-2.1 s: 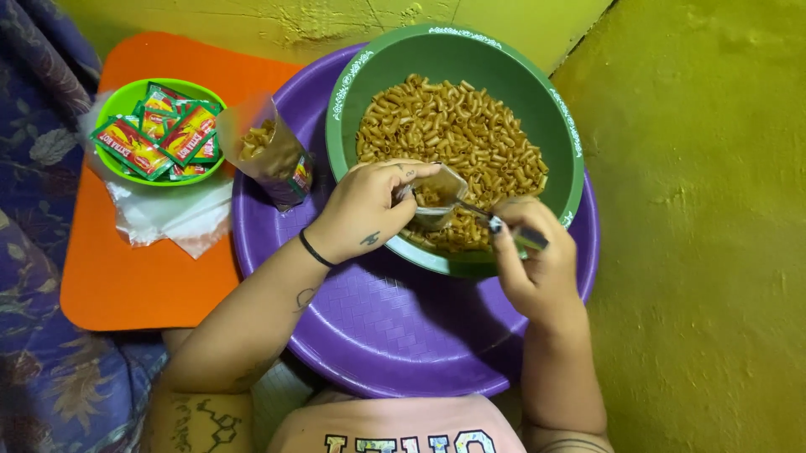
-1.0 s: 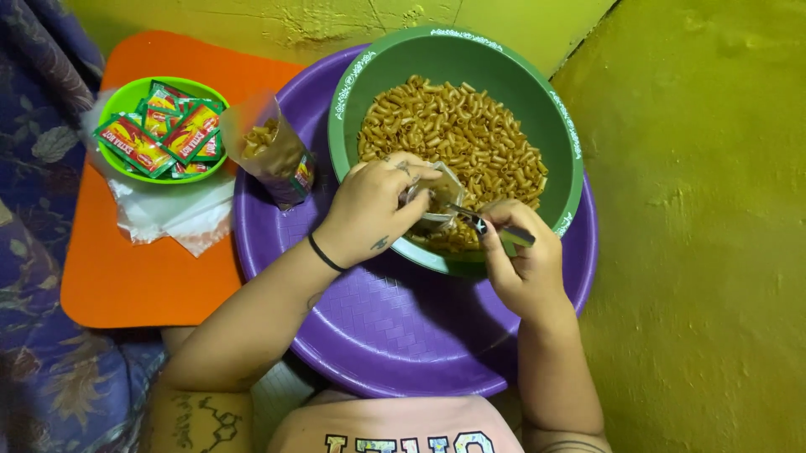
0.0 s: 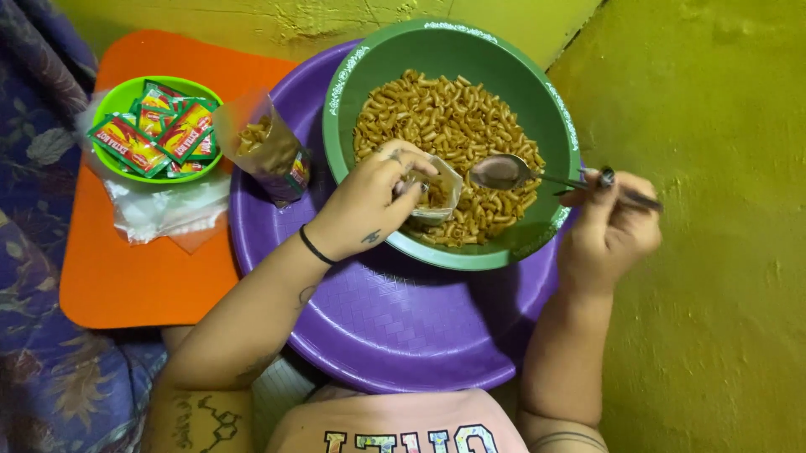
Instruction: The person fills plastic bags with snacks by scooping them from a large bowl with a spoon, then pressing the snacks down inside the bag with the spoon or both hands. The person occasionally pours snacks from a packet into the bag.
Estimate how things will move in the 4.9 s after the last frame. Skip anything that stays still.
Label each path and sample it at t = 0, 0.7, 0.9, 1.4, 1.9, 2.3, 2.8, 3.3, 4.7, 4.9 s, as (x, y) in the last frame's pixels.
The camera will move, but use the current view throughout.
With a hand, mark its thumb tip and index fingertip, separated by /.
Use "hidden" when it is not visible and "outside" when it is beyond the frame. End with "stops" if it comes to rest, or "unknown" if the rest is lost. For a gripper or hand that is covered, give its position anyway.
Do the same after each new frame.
metal spoon: (560, 181) (543, 176) (545, 176) (476, 205) (469, 199) (470, 206) (483, 202) (487, 205) (531, 173) (508, 173)
left hand: (414, 190)/(432, 178) (416, 186)/(407, 172) (424, 187)/(399, 157) (407, 180)/(411, 167) (410, 187)/(430, 183) (409, 184)/(426, 185) (408, 188)/(431, 180) (405, 187)/(431, 169) (411, 189)/(427, 172) (414, 200)/(425, 182)
right hand: (612, 172)/(594, 179) (592, 166)/(580, 166) (598, 169)/(586, 170) (487, 207)/(484, 214) (479, 204)/(474, 206) (487, 209)/(481, 220) (498, 208)/(493, 211) (500, 211)/(497, 217) (567, 167)/(560, 165) (532, 168)/(526, 170)

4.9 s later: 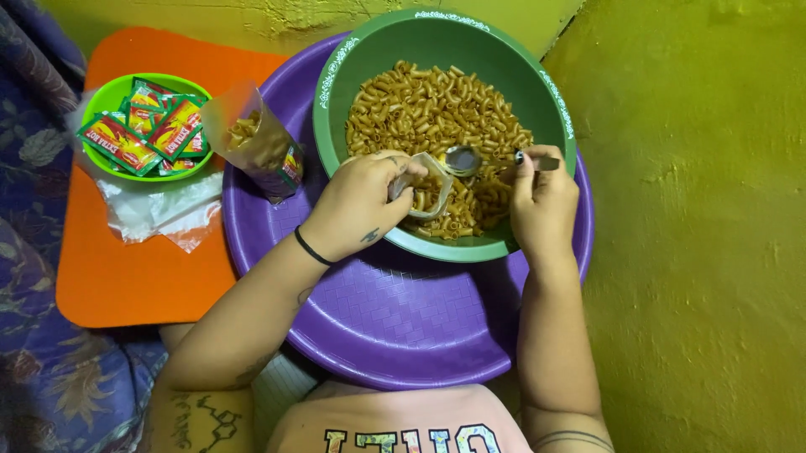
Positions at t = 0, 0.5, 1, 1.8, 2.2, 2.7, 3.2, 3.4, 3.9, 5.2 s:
metal spoon: (501, 164) (524, 160) (501, 168) (472, 203) (547, 152) (514, 92) (500, 83) (519, 79) (540, 88) (486, 182)
small clear plastic snack bag: (424, 187) (418, 183) (415, 185) (423, 186) (422, 182) (409, 176) (409, 176) (409, 176) (410, 145) (419, 177)
left hand: (405, 193)/(417, 175) (400, 190)/(425, 161) (401, 191)/(418, 163) (391, 182)/(421, 160) (390, 186)/(416, 164) unknown
right hand: (525, 158)/(520, 160) (569, 153)/(565, 152) (534, 188)/(530, 178) (483, 207)/(481, 209) (575, 147)/(568, 145) (540, 79)/(542, 70) (529, 76)/(525, 63) (559, 58)/(560, 52) (592, 65)/(597, 59) (494, 180)/(491, 196)

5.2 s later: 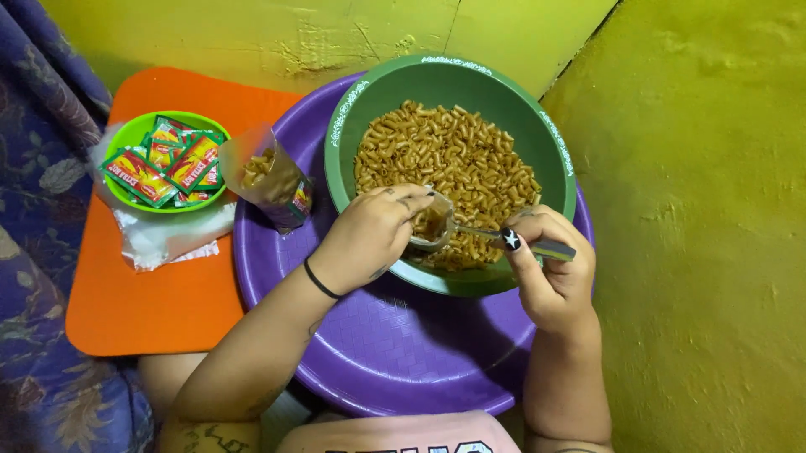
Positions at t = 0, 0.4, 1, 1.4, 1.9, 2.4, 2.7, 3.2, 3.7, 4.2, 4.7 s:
metal spoon: (494, 234) (474, 223) (476, 226) (483, 230) (480, 226) (478, 220) (491, 220) (563, 199) (508, 181) (527, 183) (504, 224)
left hand: (402, 216)/(427, 208) (408, 213)/(432, 195) (404, 210)/(422, 198) (400, 209)/(426, 205) (406, 210)/(430, 195) (415, 218)/(439, 190) (408, 224)/(435, 187) (415, 225)/(438, 197) (419, 220)/(437, 208) (410, 216)/(430, 201) (405, 215)/(428, 190)
right hand: (501, 233)/(498, 247) (483, 229)/(475, 230) (490, 231)/(486, 243) (489, 232)/(484, 242) (490, 227)/(483, 235) (494, 219)/(485, 230) (504, 220)/(499, 231) (611, 190)/(586, 192) (536, 174)/(530, 174) (580, 177)/(570, 174) (537, 226)/(526, 224)

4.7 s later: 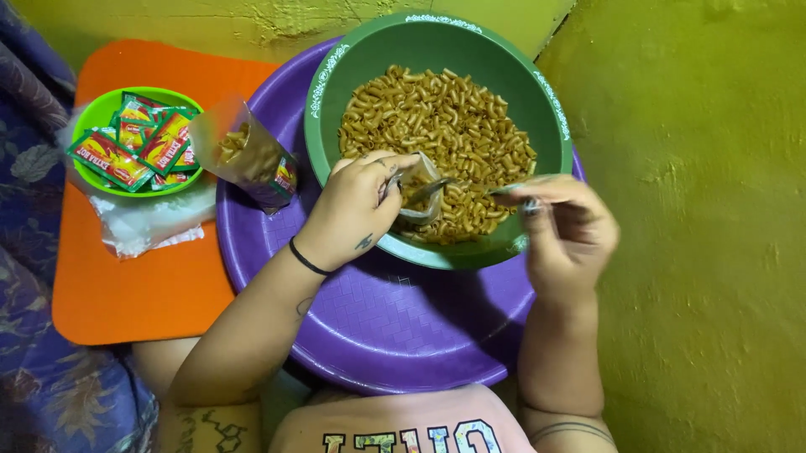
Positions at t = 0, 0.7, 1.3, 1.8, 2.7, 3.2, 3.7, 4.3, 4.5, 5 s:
metal spoon: (494, 193) (455, 197) (476, 193) (503, 162) (505, 174) (482, 201) (480, 198) (482, 201) (464, 197) (462, 194)
left hand: (392, 189)/(414, 162) (395, 185)/(426, 158) (396, 185)/(426, 159) (421, 225)/(414, 213) (395, 184)/(413, 158) (385, 185)/(414, 160) (389, 181)/(417, 159) (386, 183)/(409, 170) (388, 185)/(416, 164) (389, 177)/(414, 160)
right hand: (529, 193)/(517, 191) (465, 199)/(464, 204) (494, 193)/(489, 198) (526, 154)/(523, 154) (542, 173)/(537, 167) (488, 208)/(487, 208) (491, 202)/(489, 208) (488, 202)/(486, 208) (473, 199)/(471, 206) (479, 200)/(476, 203)

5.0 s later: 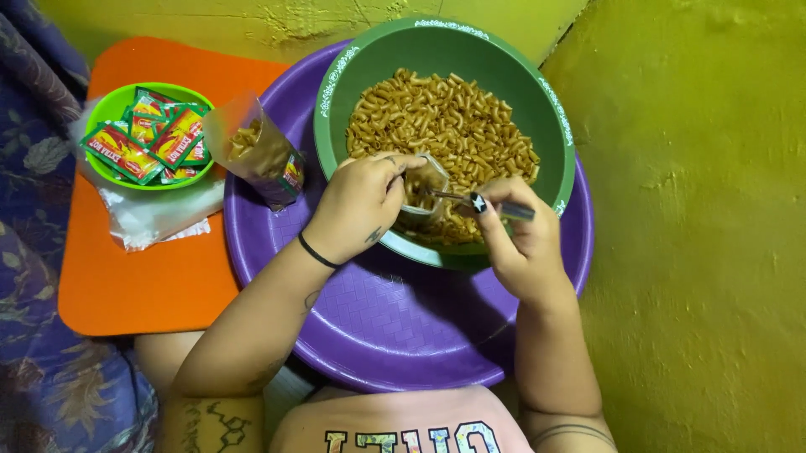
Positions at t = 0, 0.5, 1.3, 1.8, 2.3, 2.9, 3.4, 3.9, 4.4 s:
metal spoon: (466, 198) (499, 208) (480, 196) (552, 166) (496, 168) (512, 172) (478, 217) (474, 205) (494, 212)
left hand: (395, 180)/(419, 164) (395, 181)/(426, 167) (397, 184)/(424, 162) (403, 192)/(421, 179) (402, 194)/(424, 181) (404, 197)/(409, 182) (387, 195)/(414, 177) (392, 191)/(418, 165) (391, 193)/(419, 169)
right hand: (483, 204)/(480, 206) (514, 207)/(511, 218) (492, 199)/(486, 205) (585, 171)/(578, 177) (530, 155)/(515, 159) (558, 173)/(542, 169) (487, 220)/(486, 230) (495, 208)/(487, 223) (510, 213)/(502, 225)

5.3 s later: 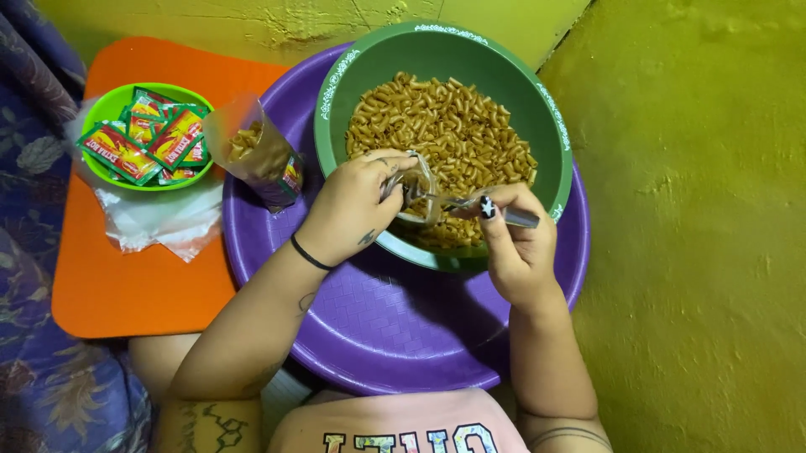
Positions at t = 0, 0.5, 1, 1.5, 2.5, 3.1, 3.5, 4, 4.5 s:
metal spoon: (471, 206) (479, 201) (463, 208) (470, 206) (492, 202) (476, 199) (524, 159) (501, 165) (508, 169)
small clear plastic snack bag: (414, 190) (418, 191) (420, 193) (420, 192) (435, 202) (425, 195) stops
left hand: (395, 192)/(413, 170) (393, 193)/(420, 171) (392, 193)/(422, 172) (390, 191)/(417, 170) (405, 211)/(412, 199) (397, 195)/(426, 177) (405, 193)/(424, 177) (403, 195)/(398, 180) (397, 193)/(410, 182)
right hand: (483, 206)/(473, 217) (491, 203)/(481, 212) (479, 213)/(472, 223) (491, 213)/(487, 217) (510, 203)/(504, 214) (500, 204)/(493, 204) (557, 155)/(548, 153) (544, 154)/(535, 157) (559, 185)/(541, 176)

